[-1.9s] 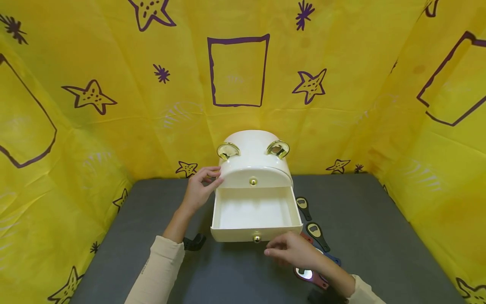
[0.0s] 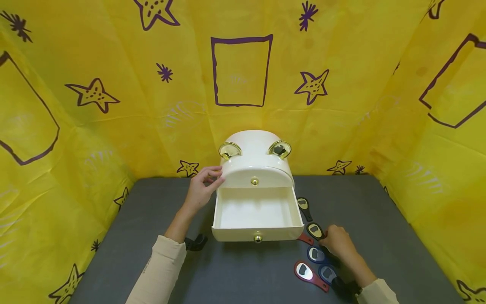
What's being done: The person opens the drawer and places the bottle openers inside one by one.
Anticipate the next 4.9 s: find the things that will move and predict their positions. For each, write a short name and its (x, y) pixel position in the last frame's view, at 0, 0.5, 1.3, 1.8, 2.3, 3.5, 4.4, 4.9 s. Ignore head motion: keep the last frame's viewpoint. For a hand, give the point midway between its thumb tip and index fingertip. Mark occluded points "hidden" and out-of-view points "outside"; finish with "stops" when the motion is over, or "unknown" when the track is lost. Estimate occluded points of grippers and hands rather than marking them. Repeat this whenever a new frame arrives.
black bottle opener: (317, 234) (317, 234) (319, 234) (322, 227) (328, 217) (309, 184) (264, 191) (241, 202)
right hand: (321, 246) (322, 244) (322, 244) (326, 238) (331, 225) (311, 192) (266, 200) (242, 210)

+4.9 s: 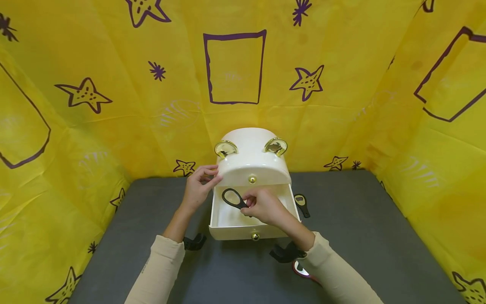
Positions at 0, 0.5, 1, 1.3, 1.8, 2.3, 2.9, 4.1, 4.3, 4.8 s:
black bottle opener: (237, 201) (230, 208) (229, 213) stops
black bottle opener: (302, 204) (302, 204) (302, 204) (302, 204) (302, 204) (302, 204) (302, 204) (303, 206) (305, 200) (308, 185)
right hand: (239, 209) (232, 217) (230, 206) (254, 198) (289, 196) (299, 207) (302, 213) (306, 213) (308, 209) (311, 192)

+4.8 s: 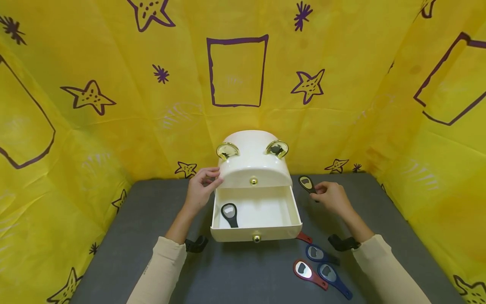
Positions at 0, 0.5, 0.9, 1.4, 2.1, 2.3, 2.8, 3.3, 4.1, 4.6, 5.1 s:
black bottle opener: (309, 187) (307, 173) (299, 168) (282, 172) (258, 196) (253, 202) (250, 208) (250, 213) stops
right hand: (312, 194) (311, 182) (304, 178) (287, 183) (264, 207) (260, 211) (256, 216) (255, 217) (298, 194) (308, 202) (304, 223)

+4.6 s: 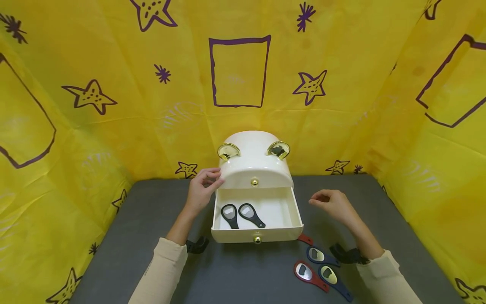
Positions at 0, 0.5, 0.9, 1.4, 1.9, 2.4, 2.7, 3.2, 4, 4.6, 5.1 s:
red bottle opener: (303, 238) (303, 238) (301, 238) (303, 235) (304, 233) (309, 222) (312, 211) (315, 197) (290, 188) (270, 204) (270, 210)
right hand: (309, 203) (305, 224) (302, 239) (302, 242) (303, 241) (311, 231) (316, 221) (318, 207) (295, 197) (273, 212) (274, 215)

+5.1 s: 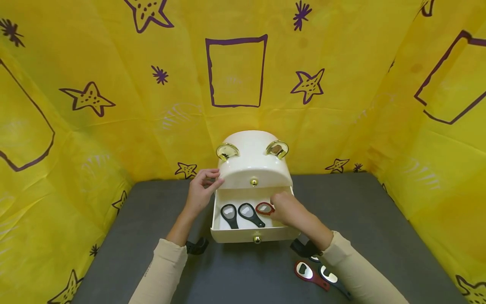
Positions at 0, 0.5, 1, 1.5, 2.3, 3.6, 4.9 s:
white rectangular drawer with gold knob: (256, 216) (256, 216) (256, 216) (256, 216) (255, 211) (254, 196) (254, 196)
white curved drawer with gold knob: hidden hidden hidden hidden hidden (253, 209) (255, 225)
right hand: (273, 214) (273, 212) (272, 237) (256, 256) (250, 238) (252, 214) (251, 253)

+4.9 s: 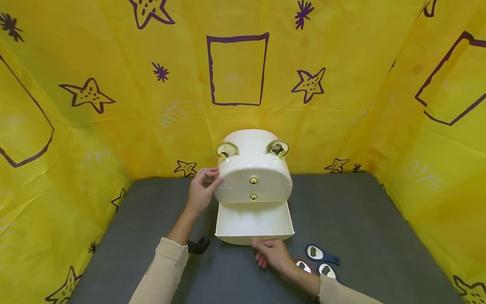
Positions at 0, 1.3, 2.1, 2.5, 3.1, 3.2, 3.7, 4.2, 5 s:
blue bottle opener: (321, 254) (318, 254) (319, 254) (318, 251) (317, 236) (316, 231) (310, 208) (289, 209) (282, 216)
right hand: (250, 252) (317, 254) (325, 262) (324, 260) (322, 245) (321, 239) (314, 216) (295, 215) (288, 221)

